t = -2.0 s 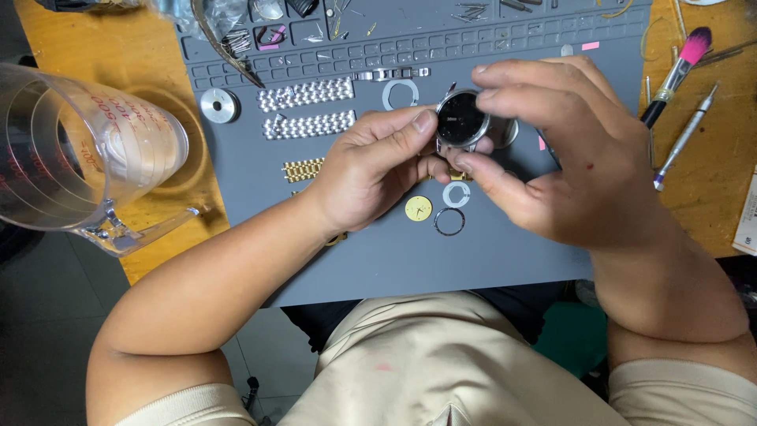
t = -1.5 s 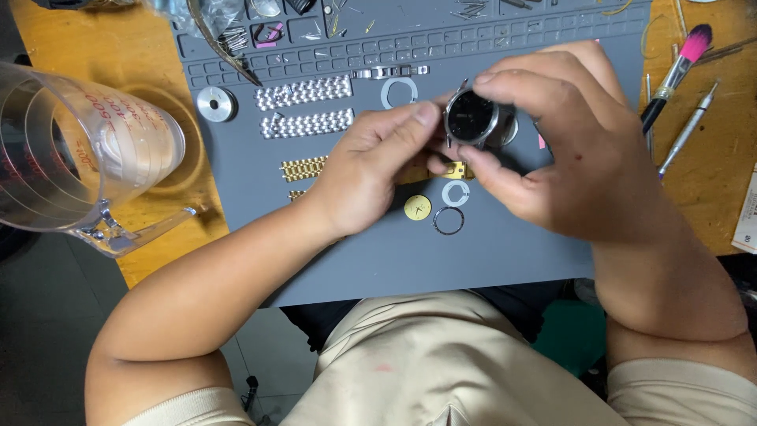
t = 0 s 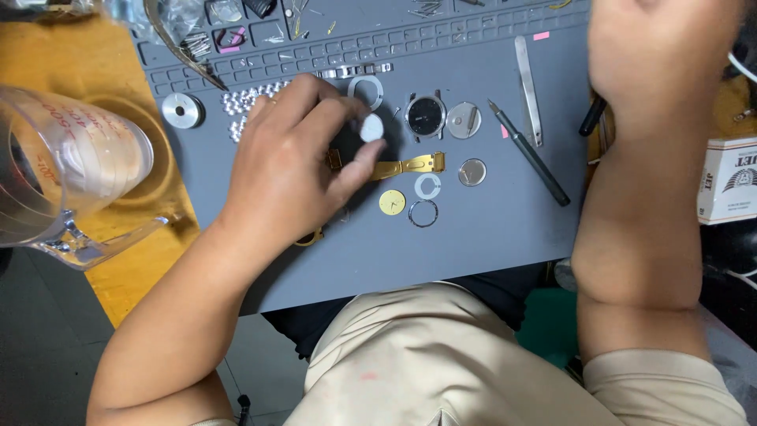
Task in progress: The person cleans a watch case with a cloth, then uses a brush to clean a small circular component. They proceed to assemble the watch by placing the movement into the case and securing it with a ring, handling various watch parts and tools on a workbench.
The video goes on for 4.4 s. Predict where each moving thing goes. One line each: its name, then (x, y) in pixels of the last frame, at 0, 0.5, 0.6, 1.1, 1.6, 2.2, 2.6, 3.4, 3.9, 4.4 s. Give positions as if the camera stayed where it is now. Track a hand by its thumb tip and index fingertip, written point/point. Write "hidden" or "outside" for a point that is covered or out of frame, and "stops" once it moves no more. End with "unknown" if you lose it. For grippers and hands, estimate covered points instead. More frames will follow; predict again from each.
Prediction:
round watch movement with white dial: (371, 128) (359, 129) (362, 123) (339, 98) (347, 93) (346, 86) (345, 92) (346, 96) (354, 109) (352, 110)
pink-bristled brush with black handle: (595, 111) (595, 111) (595, 111) (595, 111) (633, 32) (395, 78) (390, 70) (404, 93) (396, 124) (394, 135)
left hand: (376, 143)/(359, 119) (341, 138)/(368, 126) (350, 140)/(367, 120) (346, 116)/(328, 77) (356, 113)/(345, 66) (352, 98)/(343, 71) (354, 94)/(339, 78) (359, 100)/(337, 89) (365, 114)/(342, 101) (363, 113)/(345, 98)

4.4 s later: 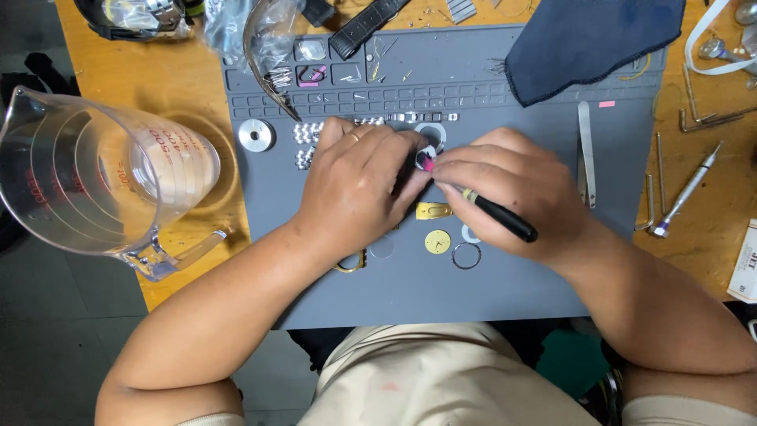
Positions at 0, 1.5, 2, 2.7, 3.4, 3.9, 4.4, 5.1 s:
pink-bristled brush with black handle: (478, 200) (487, 190) (486, 202) (486, 230) (494, 192) (461, 189) (476, 200) (487, 187)
right hand: (445, 179)/(438, 171) (459, 152)/(448, 159) (455, 162)/(439, 164) (459, 174)/(439, 179) (461, 157)/(451, 162) (446, 171)/(444, 169) (450, 175)/(450, 174) (455, 166)/(453, 171)

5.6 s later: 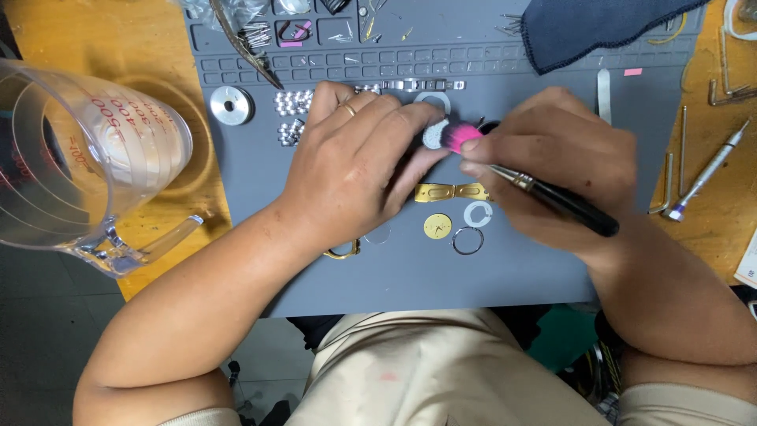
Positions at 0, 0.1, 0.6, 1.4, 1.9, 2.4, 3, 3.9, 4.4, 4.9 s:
pink-bristled brush with black handle: (531, 185) (525, 184) (509, 177) (565, 156) (532, 146) (554, 154) (539, 153) (517, 190) stops
left hand: (447, 143)/(434, 117) (445, 147)/(437, 118) (447, 158)/(435, 133) (455, 166)/(427, 133) (463, 152)/(443, 126) (458, 153)/(438, 124) (462, 153)/(438, 125) (462, 150)/(437, 125) (455, 149)/(435, 123) (456, 141)/(435, 120)
right hand: (469, 160)/(472, 150) (466, 173)/(465, 154) (459, 164)/(459, 157) (509, 128)/(523, 129) (464, 146)/(481, 135) (479, 142)/(500, 135) (481, 135)/(494, 136) (483, 156)/(481, 162) (475, 169)/(480, 167) (491, 157)/(483, 161)

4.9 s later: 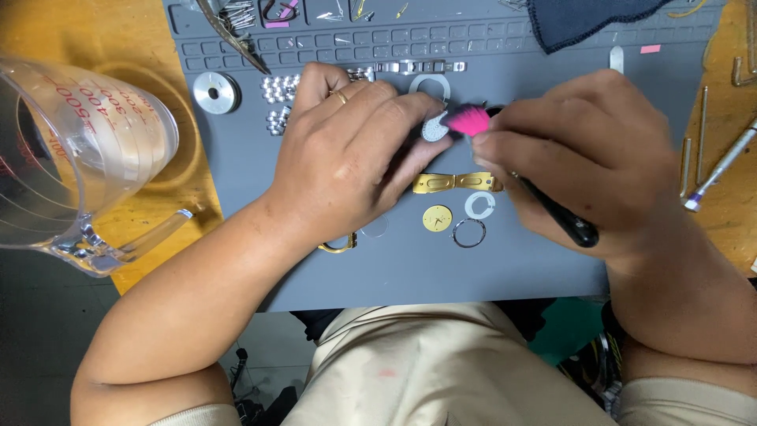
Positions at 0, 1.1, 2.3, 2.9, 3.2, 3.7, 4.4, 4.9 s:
round watch movement with white dial: (435, 128) (436, 128) (437, 134) (437, 133) (438, 140) (440, 143) (440, 137) (438, 132)
pink-bristled brush with black handle: (520, 181) (523, 207) (517, 190) (524, 195) (516, 203) (520, 205) (518, 200) (524, 216)
left hand: (454, 129)/(432, 107) (448, 133)/(431, 108) (453, 137)/(432, 114) (453, 135)/(430, 116) (448, 144)/(433, 121) (453, 146)/(435, 122) (450, 144)/(431, 117) (449, 138)/(430, 115)
right hand: (492, 147)/(484, 152) (493, 164)/(478, 169) (477, 160)/(479, 160) (480, 159)/(480, 159) (472, 166)/(475, 169) (470, 171)/(477, 168) (466, 178)/(473, 168) (472, 174)/(474, 177)

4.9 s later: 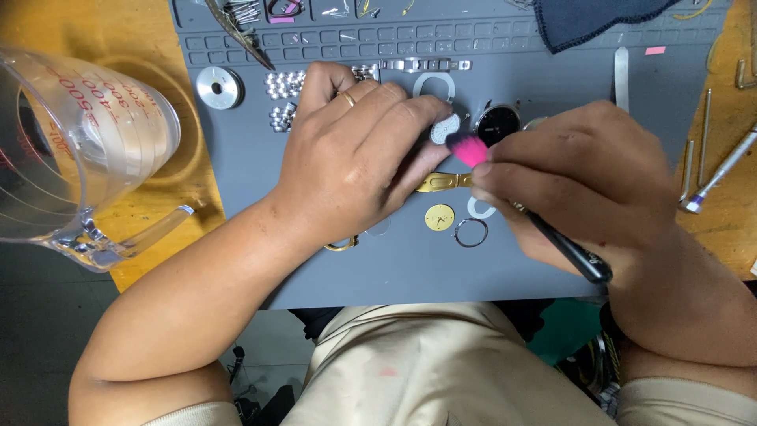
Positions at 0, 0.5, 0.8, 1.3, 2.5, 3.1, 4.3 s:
round watch movement with white dial: (445, 129) (443, 130) (463, 138) (465, 151) (457, 169) (456, 151) (461, 144)
pink-bristled brush with black handle: (530, 214) (571, 167) (552, 221) (567, 215) (560, 236) (560, 224) (576, 226)
left hand: (456, 135)/(437, 112) (460, 141)/(438, 112) (438, 153)/(474, 123) (447, 172)/(486, 132) (444, 191)/(484, 154) (444, 178)/(477, 130) (451, 167)/(476, 120)
right hand: (478, 172)/(480, 175) (502, 132)/(517, 128) (475, 198)/(504, 180) (495, 181)/(525, 175) (492, 201)/(510, 193) (494, 181)/(506, 182) (488, 176)/(489, 176)

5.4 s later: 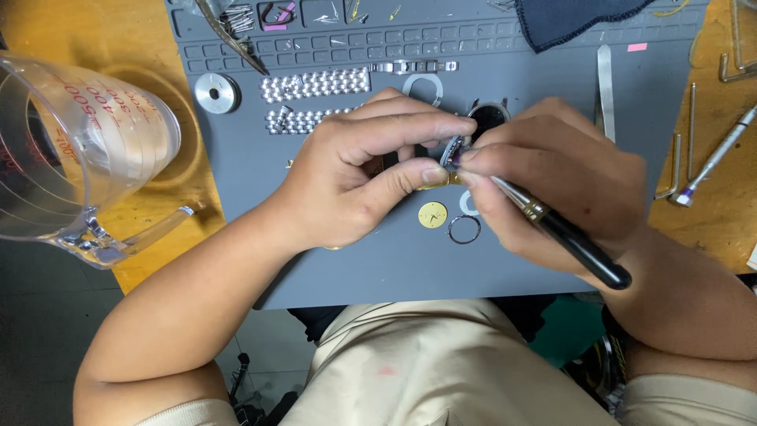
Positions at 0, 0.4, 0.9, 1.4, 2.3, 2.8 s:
round watch movement with white dial: (452, 151) (456, 157) (453, 152) (457, 157) (395, 112) (366, 176)
pink-bristled brush with black handle: (541, 213) (556, 203) (542, 215) (556, 215) (746, 152) (699, 102)
left hand: (445, 169)/(466, 126) (446, 170)/(467, 129) (446, 168)/(466, 127) (446, 170)/(467, 128) (385, 147)/(403, 83) (357, 209)/(374, 153)
right hand: (477, 165)/(477, 160) (485, 160)/(482, 154) (470, 169)/(471, 168) (476, 175)/(475, 168) (655, 99)/(676, 67) (693, 81)/(693, 28)

